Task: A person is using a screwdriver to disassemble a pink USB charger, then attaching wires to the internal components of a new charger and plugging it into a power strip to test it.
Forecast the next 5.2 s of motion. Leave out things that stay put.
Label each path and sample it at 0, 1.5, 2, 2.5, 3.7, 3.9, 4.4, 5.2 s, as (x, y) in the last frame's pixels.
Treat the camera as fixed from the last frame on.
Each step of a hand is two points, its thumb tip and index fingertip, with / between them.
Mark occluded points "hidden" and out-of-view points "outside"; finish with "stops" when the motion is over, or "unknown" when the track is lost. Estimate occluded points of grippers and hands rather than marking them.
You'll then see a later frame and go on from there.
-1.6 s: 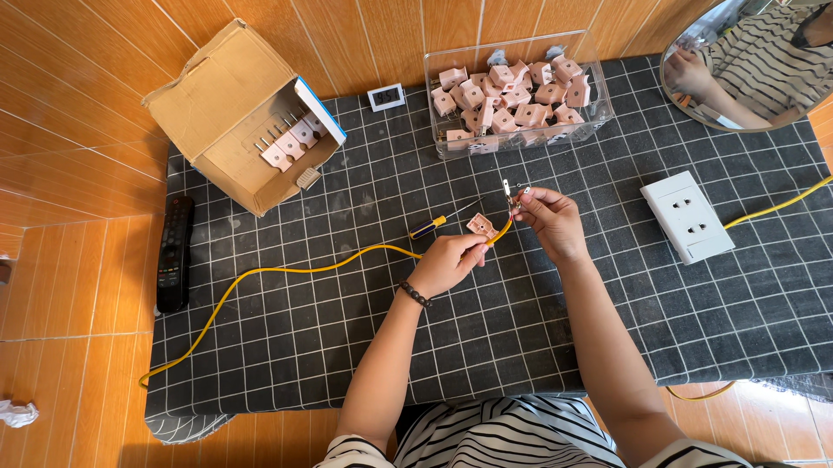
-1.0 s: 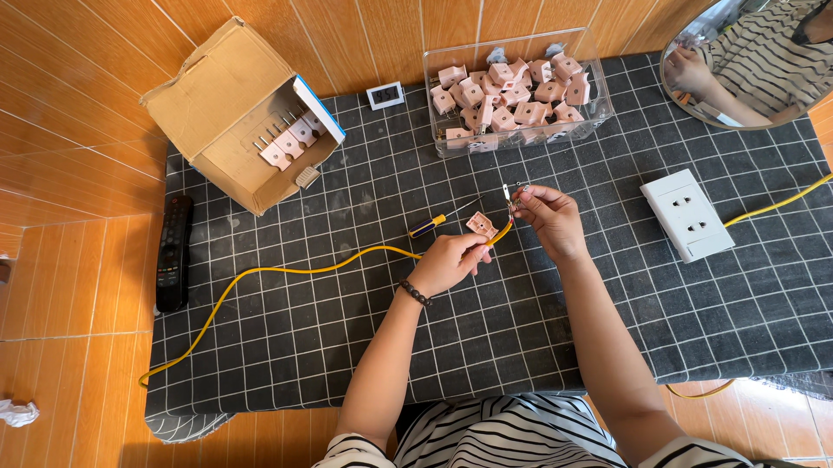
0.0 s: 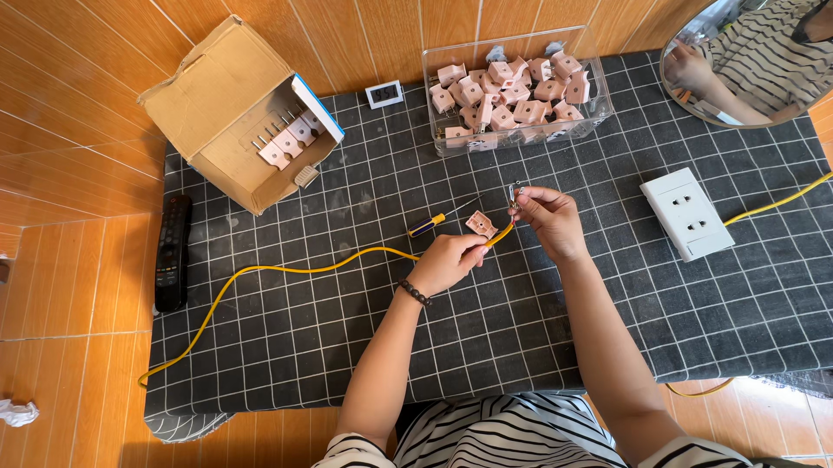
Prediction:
yellow-handled screwdriver: (437, 218) (437, 218) (438, 219) (453, 216) (454, 221) (453, 219) (454, 225) (433, 214)
left hand: (485, 248)/(493, 245) (478, 241)/(483, 232) (429, 230)/(439, 210) (454, 221)/(457, 208) (459, 220)/(462, 216) (453, 218)/(457, 209) (451, 215)/(456, 219) (485, 260)/(476, 250)
right hand: (517, 194)/(516, 188) (529, 186)/(527, 179) (531, 184)/(527, 177) (523, 191)/(520, 187) (513, 198)/(514, 194) (512, 198)/(513, 194) (513, 195)/(514, 191) (525, 184)/(525, 181)

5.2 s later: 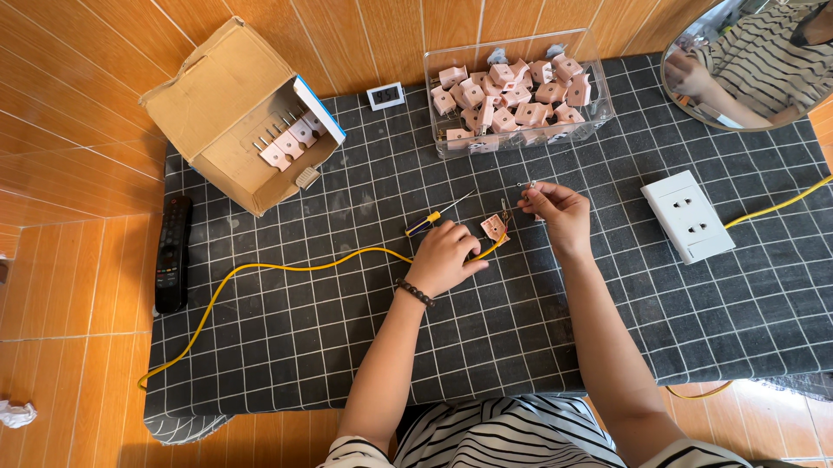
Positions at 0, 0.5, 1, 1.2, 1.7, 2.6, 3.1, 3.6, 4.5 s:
yellow-handled screwdriver: (433, 216) (433, 216) (433, 216) (433, 216) (433, 216) (433, 216) (434, 214) (435, 212) (451, 220)
pink plug body half: (531, 190) (533, 187) (521, 200) stops
metal plug prong: (504, 204) (491, 178) (508, 192) stops
left hand: (486, 262)/(477, 251) (484, 240)/(487, 233) (486, 253)/(493, 241) (486, 253)/(493, 242) (484, 251)/(491, 241) (478, 246)/(480, 237) (462, 227)/(463, 220) (431, 219)/(435, 202) (449, 219)/(448, 216)
right hand: (527, 186)/(526, 183) (532, 183)/(531, 181) (518, 195)/(519, 190) stops

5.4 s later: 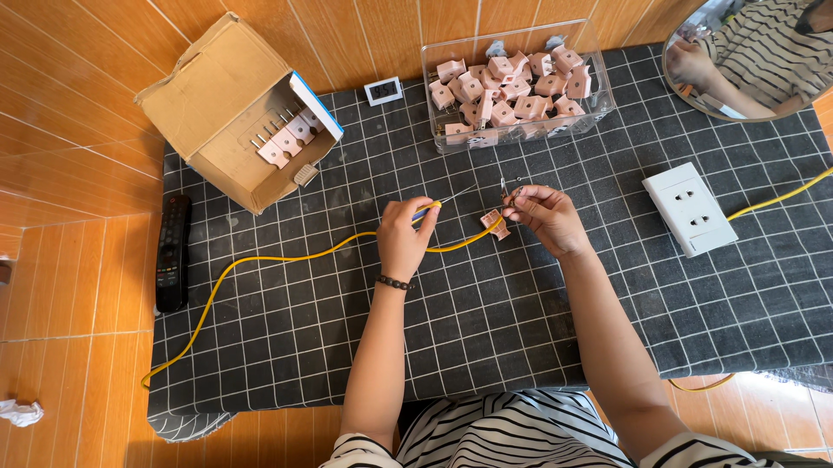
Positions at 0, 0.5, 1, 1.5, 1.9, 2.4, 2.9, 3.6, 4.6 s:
yellow-handled screwdriver: (435, 205) (442, 209) (435, 212) (435, 212) (435, 211) (448, 213) (451, 216) (453, 217) (461, 243)
left hand: (437, 206)/(431, 200) (441, 206)/(440, 200) (487, 238)/(483, 230) (486, 239)/(487, 235) (431, 218)/(432, 203) (451, 216)/(453, 207) (454, 218)/(456, 207) (450, 216)/(458, 206) (463, 247)/(464, 240)
right hand: (515, 196)/(513, 192) (516, 196)/(514, 192) (517, 195)/(513, 192) (514, 186)/(508, 184) (515, 192)/(509, 186) (519, 186)/(512, 185) (517, 190)/(510, 189) (510, 189)/(509, 188) (536, 177)/(525, 178)

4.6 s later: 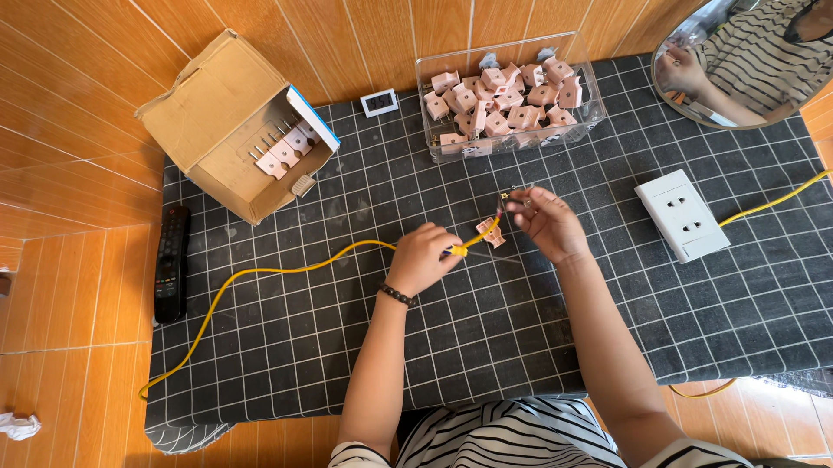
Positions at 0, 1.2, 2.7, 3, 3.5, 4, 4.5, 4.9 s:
yellow-handled screwdriver: (458, 251) (456, 237) (455, 241) (458, 243) (455, 240) (453, 218) (458, 224) (462, 222)
yellow cable: (316, 265) (306, 243) stops
pink plug body half: hidden (534, 206) (479, 245) (480, 246) (478, 244) (513, 199) stops
left hand: (460, 254)/(461, 247) (462, 237)/(465, 230) (464, 240)/(468, 233) (463, 242)/(470, 235) (463, 236)/(469, 231) (455, 223)/(455, 198) (456, 220)/(459, 210) (458, 223)/(467, 215)
right hand: (531, 185)/(520, 185) (514, 201)/(530, 184) (474, 253)/(469, 238) (472, 251)/(468, 240) (471, 248)/(465, 239) (502, 197)/(505, 186) (506, 195)/(511, 182) (510, 197)/(516, 183)

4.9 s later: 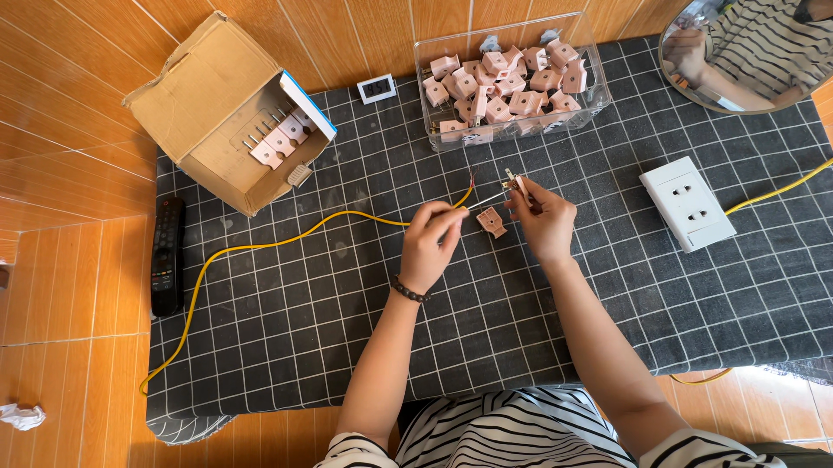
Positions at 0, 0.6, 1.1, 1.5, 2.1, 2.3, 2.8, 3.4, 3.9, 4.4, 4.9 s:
yellow-handled screwdriver: (462, 213) (462, 215) (459, 216) (461, 218) (461, 215) (445, 210) (443, 217) (448, 216) hidden hidden hidden
pink plug body half: (519, 191) (518, 189) (516, 191) (516, 191) (515, 189) (539, 179) (513, 191) (516, 193) (506, 213) (503, 207) (482, 226)
metal plug prong: (506, 184) (506, 184) (506, 184) (506, 184) (506, 184) (506, 184) hidden hidden (481, 227) (476, 223) (469, 222)
left hand: (458, 214)/(467, 206) (460, 218)/(466, 208) (455, 216)/(457, 199) (455, 217)/(455, 198) (457, 218)/(462, 207) (447, 210)/(446, 199) (447, 220)/(447, 209) (454, 221)/(455, 207) (472, 226)/(476, 211) (466, 225)/(467, 218) (458, 219)/(462, 218)
right hand: (511, 187)/(518, 172) (514, 191)/(519, 176) (513, 193)/(518, 179) (513, 193)/(518, 180) (511, 193)/(515, 183) (539, 175)/(534, 173) (513, 184)/(506, 194) (517, 187)/(501, 194) (511, 205)/(495, 215) (508, 201)/(493, 210) (478, 225)/(471, 225)

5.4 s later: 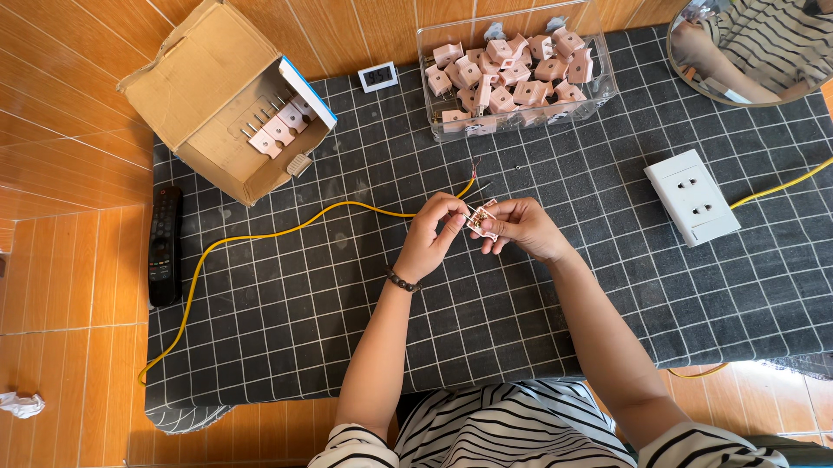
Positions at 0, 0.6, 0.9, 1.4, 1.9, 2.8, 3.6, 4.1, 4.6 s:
yellow-handled screwdriver: hidden hidden hidden (445, 202) (455, 200) stops
pink plug body half: (483, 224) (480, 235) (492, 215) (523, 181) (526, 178) (519, 181) stops
left hand: (464, 212)/(470, 213) (468, 214)/(474, 215) (459, 211)/(461, 200) (437, 204)/(447, 187) (457, 205)/(451, 195) (461, 212)/(467, 209) (459, 205)/(459, 199) (457, 209)/(462, 199) (460, 206)/(459, 192)
right hand: (477, 225)/(470, 221) (474, 235)/(466, 233) (486, 212)/(477, 208) (517, 171)/(511, 165) (519, 173)/(519, 161) (511, 180)/(518, 167) (513, 178)/(515, 167) (514, 181)/(521, 170) (509, 185)/(515, 173)

